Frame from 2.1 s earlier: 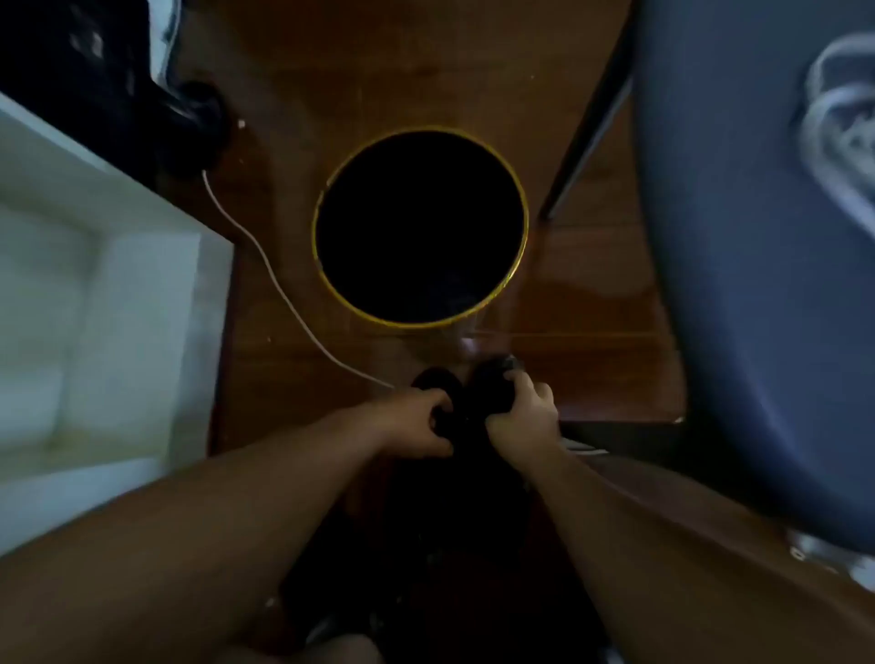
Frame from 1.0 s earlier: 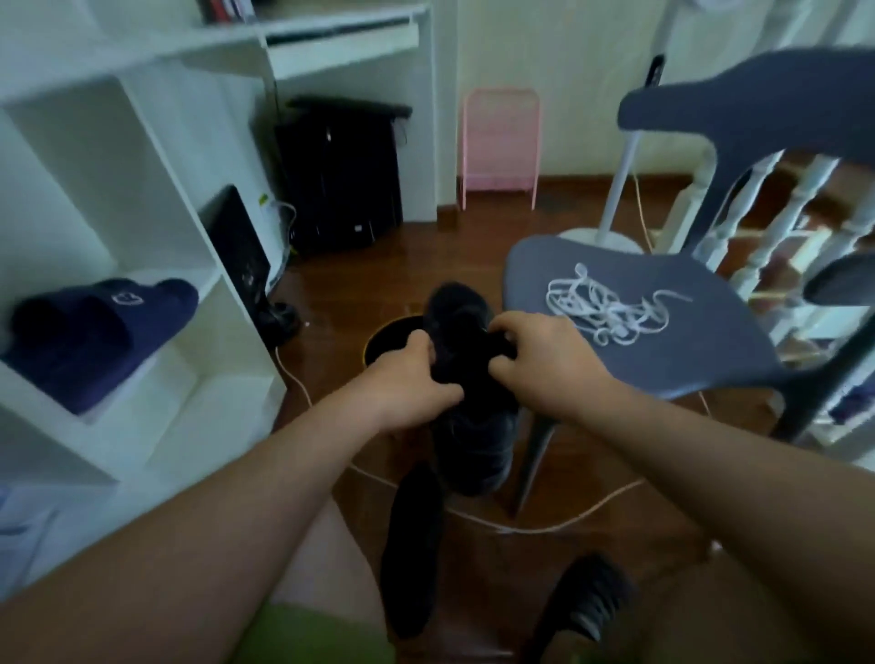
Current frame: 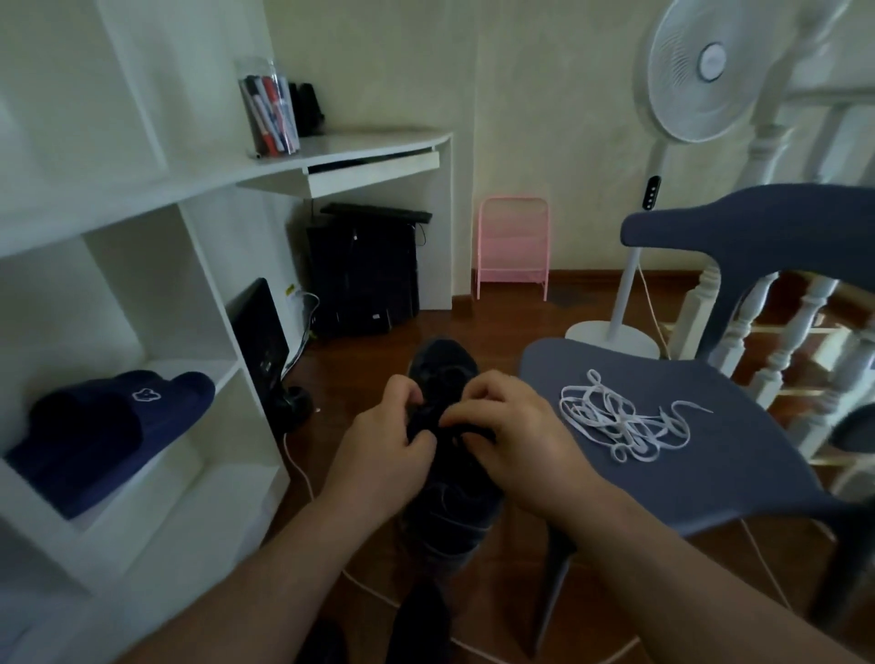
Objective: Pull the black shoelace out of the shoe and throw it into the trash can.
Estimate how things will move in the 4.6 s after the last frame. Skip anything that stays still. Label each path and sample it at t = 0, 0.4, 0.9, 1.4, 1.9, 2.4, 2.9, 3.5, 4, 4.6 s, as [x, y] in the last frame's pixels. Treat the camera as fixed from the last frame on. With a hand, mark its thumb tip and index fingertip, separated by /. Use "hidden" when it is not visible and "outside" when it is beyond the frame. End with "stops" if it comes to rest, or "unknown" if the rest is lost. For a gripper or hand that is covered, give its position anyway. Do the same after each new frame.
black sneaker: [448, 452] [460, 423] [446, 408] [482, 415] [466, 435] [480, 443] [477, 444] [469, 436] [469, 451] [469, 478]
black shoelace: [443, 397] [494, 373] [504, 406] [487, 368] [526, 355] [476, 390] [475, 388] [455, 388] [516, 414] [503, 421]
left hand: [428, 425]/[423, 405] [432, 409]/[432, 390] [419, 392]/[436, 357] [456, 399]/[473, 375] [431, 412]/[453, 383] [460, 423]/[439, 401] [453, 407]/[446, 386] [399, 404]/[350, 372] [362, 371]/[334, 375] [461, 422]/[460, 419]
right hand: [467, 434]/[443, 415] [488, 387]/[478, 385] [568, 372]/[554, 363] [479, 413]/[482, 403] [623, 314]/[602, 311] [494, 422]/[516, 419] [517, 416]/[510, 388] [518, 427]/[538, 419] [514, 434]/[529, 403] [502, 438]/[499, 430]

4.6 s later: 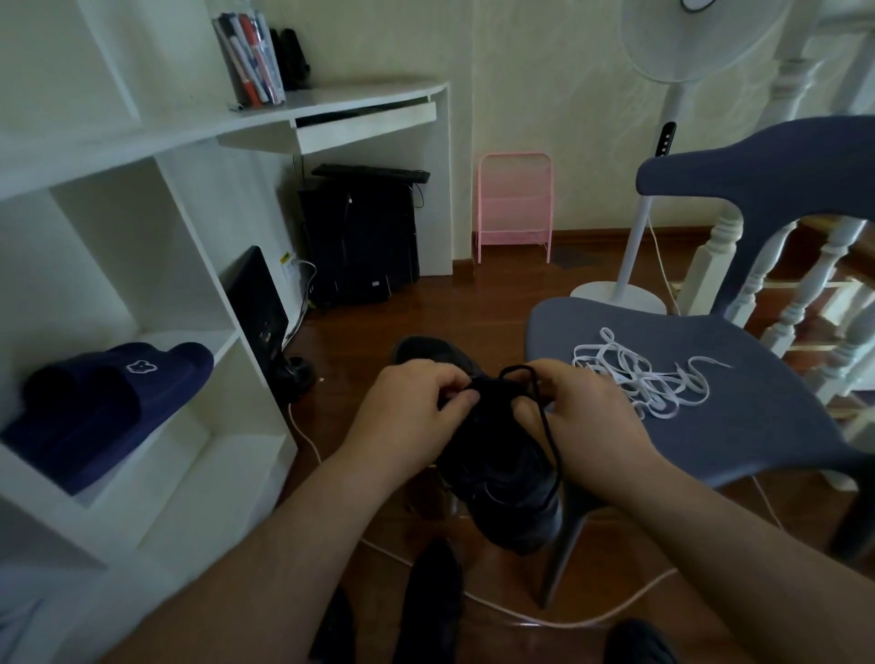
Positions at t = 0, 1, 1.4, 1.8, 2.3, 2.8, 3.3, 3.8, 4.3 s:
black sneaker: [485, 441] [459, 394] [489, 442] [465, 418] [476, 420] [480, 421] [478, 409] [474, 406] [464, 408]
black shoelace: [520, 381] [516, 395] [482, 382] [518, 392] [526, 394] [481, 368] [513, 364] [543, 395] [488, 377]
left hand: [476, 383]/[473, 380] [444, 356]/[426, 373] [477, 378]/[460, 400] [450, 367]/[440, 383] [456, 367]/[443, 385] [469, 371]/[454, 390] [452, 359]/[442, 377] [441, 357]/[431, 377] [436, 357]/[421, 379]
right hand: [520, 398]/[516, 390] [538, 352]/[513, 335] [490, 375]/[499, 378] [521, 382]/[513, 354] [525, 353]/[528, 367] [485, 374]/[492, 365] [508, 370]/[511, 347] [554, 344]/[560, 359] [482, 393]/[522, 405]

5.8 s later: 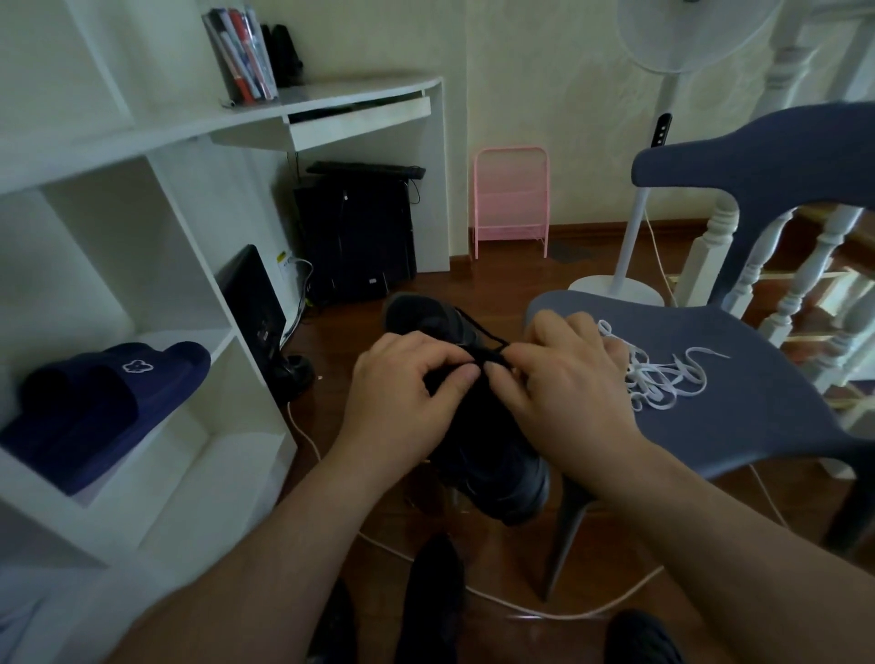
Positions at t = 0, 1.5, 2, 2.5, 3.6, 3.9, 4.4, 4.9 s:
black sneaker: [472, 408] [491, 375] [466, 386] [450, 418] [461, 440] [480, 420] [471, 416] [482, 407]
black shoelace: [476, 337] [418, 371] [431, 346] [445, 370] [437, 385] [422, 379] [457, 367] [436, 377]
left hand: [473, 366]/[472, 367] [373, 347]/[354, 392] [457, 365]/[444, 336] [460, 364]/[457, 377] [472, 374]/[470, 376] [406, 350]/[413, 366] [479, 356]/[483, 369] [431, 347]/[443, 373]
right hand: [495, 360]/[518, 380] [531, 325]/[526, 346] [506, 342]/[493, 359] [474, 375]/[479, 371] [484, 377]/[476, 389] [509, 351]/[503, 365] [492, 360]/[500, 371] [511, 345]/[512, 359]

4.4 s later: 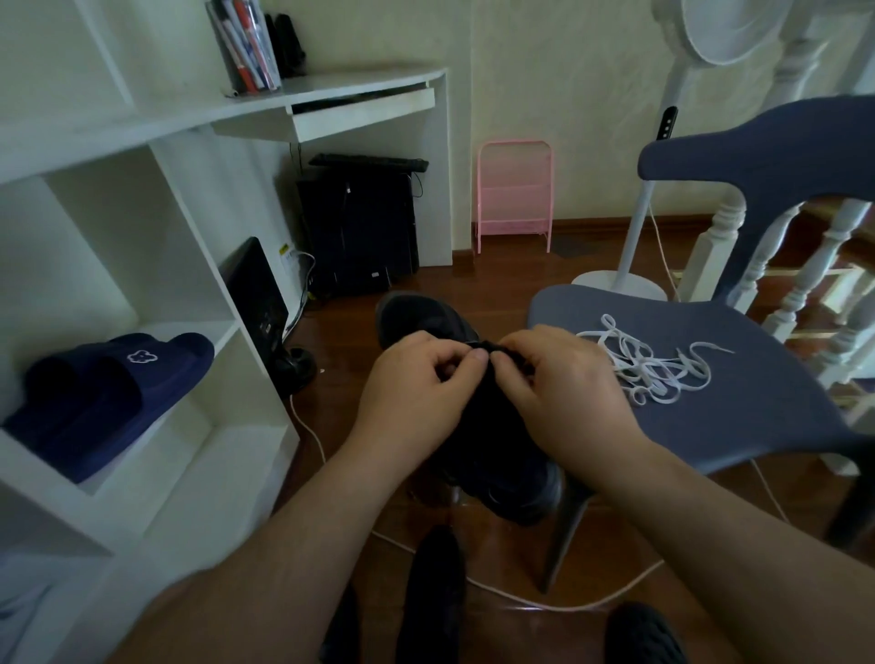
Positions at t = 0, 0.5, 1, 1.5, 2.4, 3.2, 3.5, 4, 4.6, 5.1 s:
black sneaker: [476, 408] [487, 399] [483, 407] [484, 383] stops
black shoelace: [462, 359] [442, 368] [448, 370] [452, 372] [434, 379] [444, 362] [432, 362] [444, 342] [430, 355] [426, 350]
left hand: [484, 348]/[489, 361] [437, 338]/[449, 364] [482, 378]/[483, 391] [437, 342]/[450, 330] [432, 345]/[445, 335] [448, 347]/[458, 342] [405, 325]/[425, 330] [445, 347]/[447, 325] [400, 321]/[413, 313] [381, 329]/[394, 326]
right hand: [498, 352]/[505, 363] [517, 337]/[517, 351] [513, 340]/[514, 353] [533, 323]/[519, 331] [526, 323]/[512, 340] [530, 324]/[517, 333] [530, 327]/[520, 346] [531, 326]/[517, 342] [532, 323]/[521, 340] [537, 323]/[526, 345]

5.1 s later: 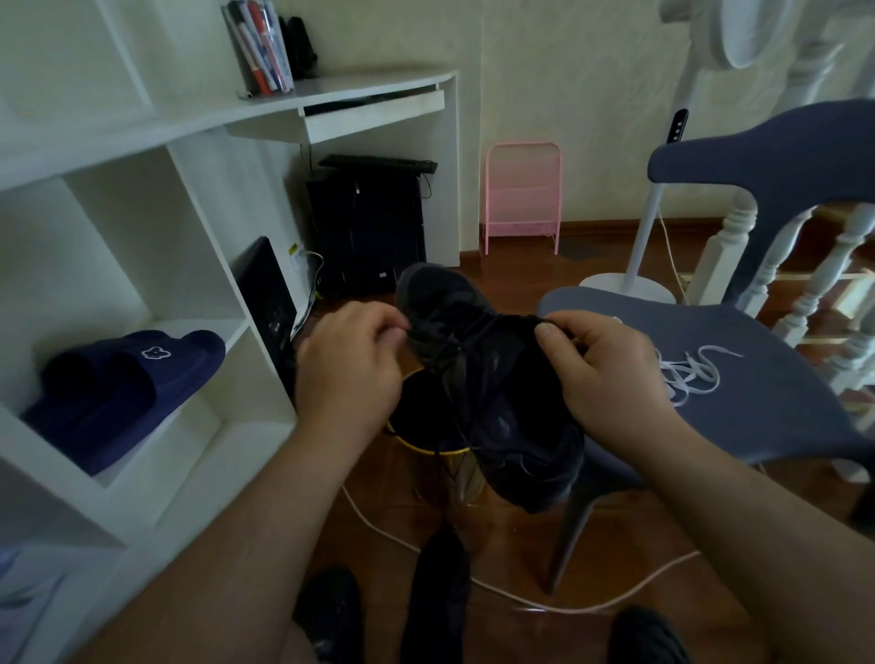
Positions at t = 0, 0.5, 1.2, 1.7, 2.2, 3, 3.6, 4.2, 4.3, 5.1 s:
black sneaker: [495, 386] [495, 386] [498, 381] [470, 326] [486, 390] [481, 406] [482, 414] stops
black shoelace: [435, 349] [454, 366] [445, 345] [464, 286] [484, 325] [479, 342] [499, 338] [470, 346] [470, 346] [491, 342]
left hand: [391, 328]/[403, 326] [450, 353]/[459, 345] [431, 328]/[420, 368] [413, 322]/[416, 334] [456, 344]/[442, 374] [464, 353]/[443, 382] [457, 349]/[435, 381] [469, 356]/[448, 388] [469, 356]/[447, 388] [460, 352]/[437, 385]
right hand: [546, 324]/[535, 346] [538, 326]/[527, 338] [546, 320]/[540, 338] [552, 319]/[538, 329] [497, 347]/[497, 334] [495, 349]/[495, 346] [516, 340]/[529, 353] [475, 363]/[489, 357] [478, 361]/[491, 361] [502, 358]/[518, 370]

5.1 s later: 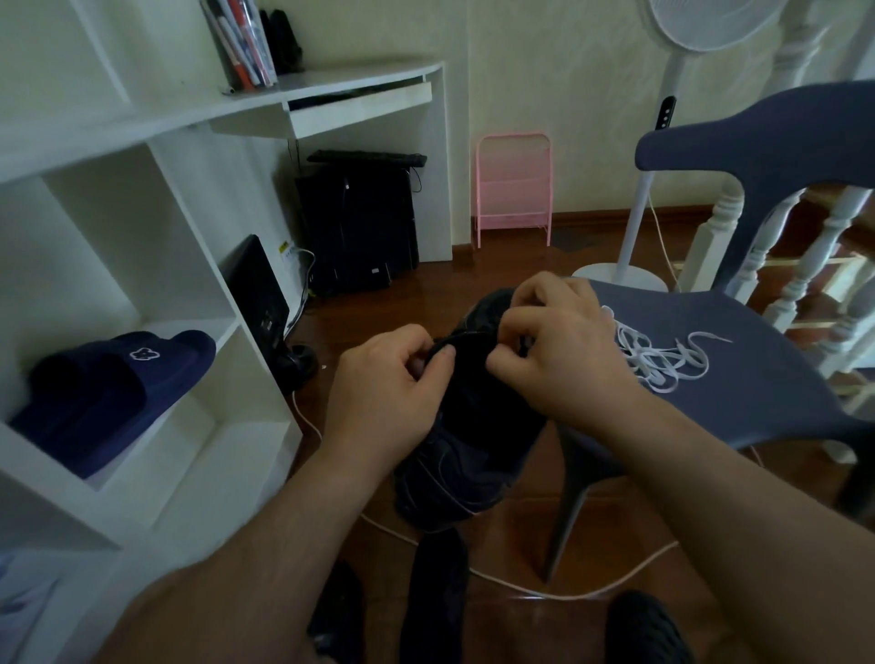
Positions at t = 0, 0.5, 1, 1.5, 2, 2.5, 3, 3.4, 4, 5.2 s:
black sneaker: [470, 411] [473, 406] [478, 417] [463, 404] [470, 415] [466, 415] [464, 402] [470, 403] [454, 396] [458, 411]
black shoelace: [479, 333] [480, 323] [467, 336] [500, 326] [503, 299] [492, 344] [513, 344] [499, 346] [486, 330] [496, 359]
left hand: [447, 344]/[426, 377] [450, 343]/[431, 377] [460, 347]/[441, 381] [429, 337]/[412, 374] [442, 344]/[419, 381] [447, 348]/[423, 381] [433, 340]/[414, 375] [438, 338]/[418, 374] [422, 336]/[405, 371] [433, 344]/[413, 376]
right hand: [490, 348]/[506, 360] [486, 349]/[490, 321] [471, 351]/[488, 336] [504, 333]/[521, 333] [530, 325]/[520, 289] [505, 368]/[501, 369] [531, 358]/[508, 328] [506, 352]/[511, 361] [504, 337]/[489, 323] [510, 366]/[500, 359]

